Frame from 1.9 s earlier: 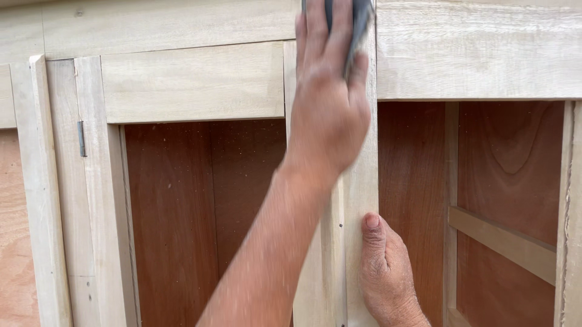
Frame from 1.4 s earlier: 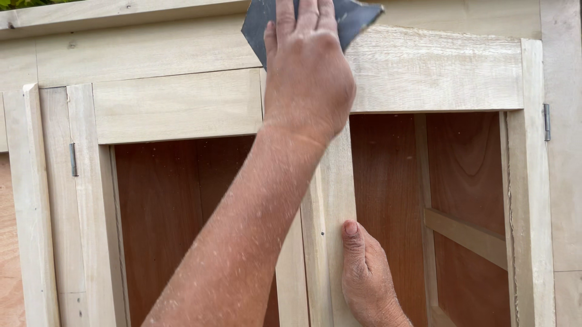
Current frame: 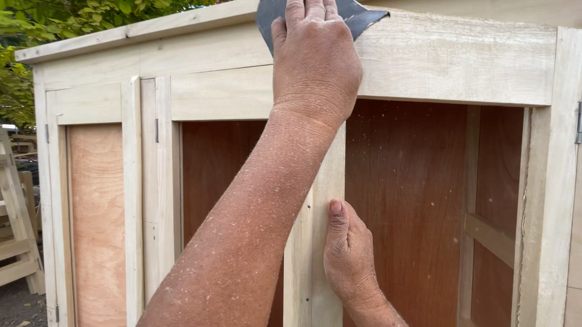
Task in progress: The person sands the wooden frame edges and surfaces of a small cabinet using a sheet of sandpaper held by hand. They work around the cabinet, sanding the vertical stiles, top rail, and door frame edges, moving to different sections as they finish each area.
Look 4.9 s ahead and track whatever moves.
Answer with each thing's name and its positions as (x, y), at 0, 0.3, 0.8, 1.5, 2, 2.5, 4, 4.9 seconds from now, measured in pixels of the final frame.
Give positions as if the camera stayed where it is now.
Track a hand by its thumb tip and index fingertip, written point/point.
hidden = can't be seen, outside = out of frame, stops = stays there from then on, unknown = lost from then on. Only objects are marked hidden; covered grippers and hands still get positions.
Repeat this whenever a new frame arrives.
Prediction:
dark gray sandpaper sheet: (314, 16) (305, 15) (312, 7) (329, 4) (326, 3) outside outside (306, 64)
wooden cabinet door frame: (446, 62) (444, 63) (434, 62) (439, 64) (445, 68) (438, 66) (442, 60) (450, 57)
left hand: (343, 22)/outside (335, 35)/outside (332, 22)/outside (343, 31)/outside (343, 40)/outside (334, 32)/outside (314, 11)/(335, 26) (328, 72)/(341, 62)
right hand: (338, 202)/(321, 229) (328, 203)/(309, 226) (328, 203)/(312, 234) (368, 119)/(319, 141) (369, 67)/(336, 82) (338, 77)/(324, 100) (373, 58)/(351, 93) (379, 56)/(348, 91)

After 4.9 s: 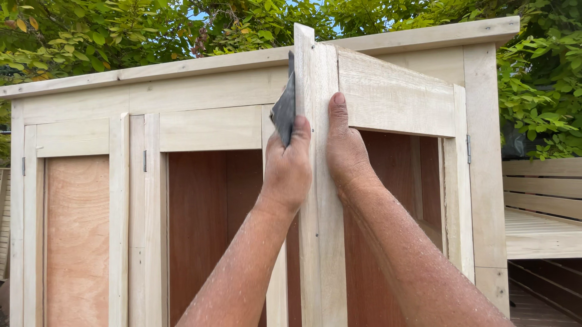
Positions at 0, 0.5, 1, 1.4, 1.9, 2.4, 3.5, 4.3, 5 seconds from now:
dark gray sandpaper sheet: (284, 104) (315, 60) (309, 36) (314, 63) (271, 96) (278, 193) (327, 212) (298, 159) (282, 141)
wooden cabinet door frame: (396, 98) (395, 99) (389, 101) (386, 99) (385, 99) (392, 97) (393, 97) (378, 102) (372, 102)
left hand: (302, 113)/(312, 101) (319, 104)/(310, 46) (312, 73)/(301, 20) (308, 84)/(298, 34) (281, 103)/(300, 100) (292, 198)/(305, 175) (348, 245)/(332, 190) (301, 197)/(293, 149) (294, 176)/(279, 128)
right hand: (342, 99)/(319, 122) (335, 111)/(307, 136) (322, 116)/(308, 137) (321, 104)/(305, 119) (332, 100)/(311, 122) (344, 104)/(311, 129) (350, 110)/(316, 125) (325, 121)/(285, 128) (299, 171)/(276, 171)

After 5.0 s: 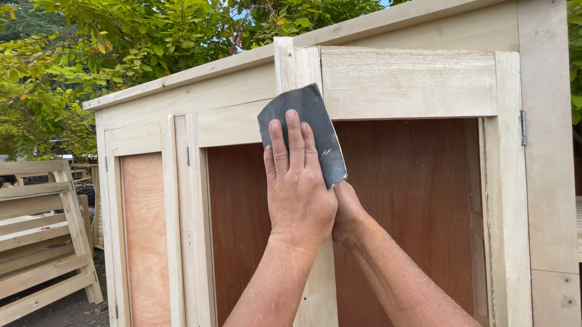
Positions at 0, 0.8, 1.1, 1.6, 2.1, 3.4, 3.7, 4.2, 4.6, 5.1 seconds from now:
dark gray sandpaper sheet: (303, 134) (288, 44) (291, 66) (291, 57) (296, 28) (277, 65) (268, 79) (252, 148) (261, 148) (271, 215)
wooden cabinet door frame: (405, 84) (402, 85) (401, 82) (407, 83) (409, 84) (384, 82) (377, 84) (368, 83) (369, 84) (376, 86)
left hand: (318, 169)/(299, 122) (303, 80)/(295, 26) (309, 94)/(301, 43) (310, 91)/(302, 41) (326, 56)/(310, 21) (291, 101)/(278, 38) (282, 116)/(266, 54) (281, 177)/(251, 134) (291, 179)/(265, 131) (285, 248)/(271, 195)
right hand: (325, 164)/(305, 163) (323, 159)/(299, 170) (323, 161)/(301, 169) (323, 163)/(304, 170) (333, 159)/(303, 174) (302, 165)/(278, 173) (285, 163)/(260, 170) (283, 158)/(242, 163) (286, 165)/(248, 167) (295, 171)/(255, 184)

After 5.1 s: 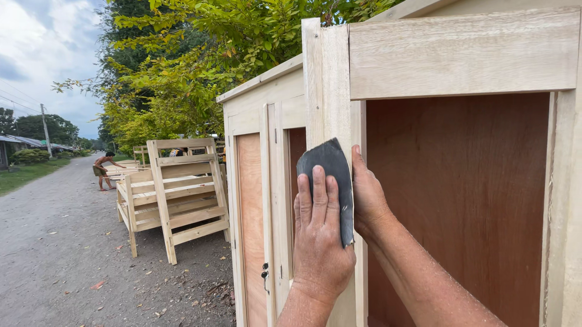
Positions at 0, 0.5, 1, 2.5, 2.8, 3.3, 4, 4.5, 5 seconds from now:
dark gray sandpaper sheet: (326, 186) (335, 202) (339, 200) (304, 164) (305, 137) (309, 192) (308, 191) (307, 200) (309, 211)
wooden cabinet door frame: (455, 56) (462, 55) (460, 55) (454, 53) (444, 53) (438, 56) (437, 59) stops
left hand: (337, 216)/(326, 170) (346, 231)/(333, 189) (349, 224)/(337, 180) (312, 170)/(334, 165) (314, 147)/(329, 144) (314, 195)/(330, 193) (313, 202)/(322, 201) (310, 209)/(326, 210) (317, 222)/(325, 223)
right hand: (358, 150)/(324, 161) (362, 155)/(330, 171) (369, 149)/(336, 161) (368, 147)/(396, 134) (365, 150)/(386, 134) (360, 146)/(358, 134) (357, 148)/(351, 146) (355, 151)/(346, 150) (354, 151)/(345, 154)

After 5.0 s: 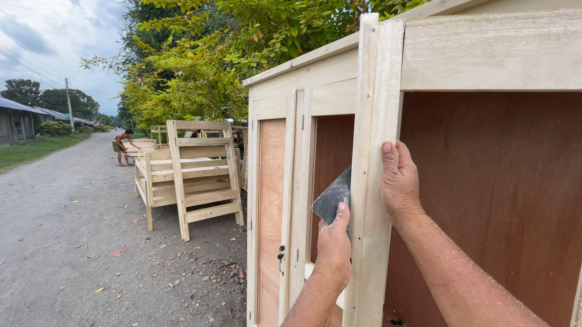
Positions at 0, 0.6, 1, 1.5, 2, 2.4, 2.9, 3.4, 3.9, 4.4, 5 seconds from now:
dark gray sandpaper sheet: (334, 200) (333, 216) (341, 186) (344, 148) (349, 149) (353, 148) (368, 89) (377, 71) (371, 96) (370, 112) (366, 152)
wooden cabinet door frame: (486, 53) (480, 54) (471, 55) (484, 54) (495, 52) (507, 52) (507, 53) (509, 53) (509, 54) (496, 54) (501, 55)
left hand: (342, 210)/(347, 213) (339, 225)/(344, 228) (353, 202)/(346, 187) (376, 181)/(361, 142) (374, 187)/(365, 144) (375, 179)/(364, 140) (386, 125)/(376, 77) (385, 111)/(384, 58) (386, 135)/(375, 83) (391, 144)/(376, 100) (381, 192)/(367, 149)
right hand: (388, 143)/(376, 145) (389, 142)/(369, 145) (391, 141)/(366, 149) (393, 144)/(357, 151) (394, 151)/(360, 155) (392, 153)/(362, 158) (391, 154)/(368, 156) (392, 157)/(369, 156) (389, 158)/(368, 157) (397, 158)/(373, 157) (395, 157)/(365, 157)

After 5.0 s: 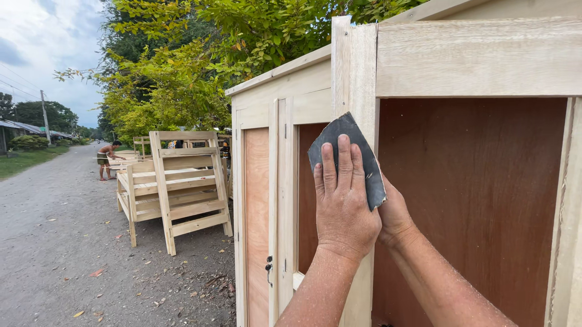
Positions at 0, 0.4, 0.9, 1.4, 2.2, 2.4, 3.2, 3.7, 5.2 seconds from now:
dark gray sandpaper sheet: (347, 159) (352, 196) (342, 33) (350, 37) (361, 130) (360, 129) (376, 110) (503, 51) (457, 59)
wooden cabinet door frame: (473, 59) (467, 60) (484, 58) (490, 56) (482, 60) (482, 60) (482, 60) (498, 56) (510, 53)
left hand: (364, 199)/(348, 156) (365, 224)/(349, 183) (365, 63)/(349, 6) (358, 74)/(376, 18) (377, 194)/(381, 130) (368, 187)/(384, 130) (356, 137)/(357, 131) (368, 83)/(378, 92) (361, 88)/(409, 95)
right hand: (377, 163)/(348, 164) (378, 167)/(349, 172) (374, 168)/(347, 173) (368, 173)/(343, 181) (396, 123)/(368, 116) (401, 119)/(370, 114) (413, 123)/(426, 82) (489, 98)/(510, 60) (432, 94)/(436, 67)

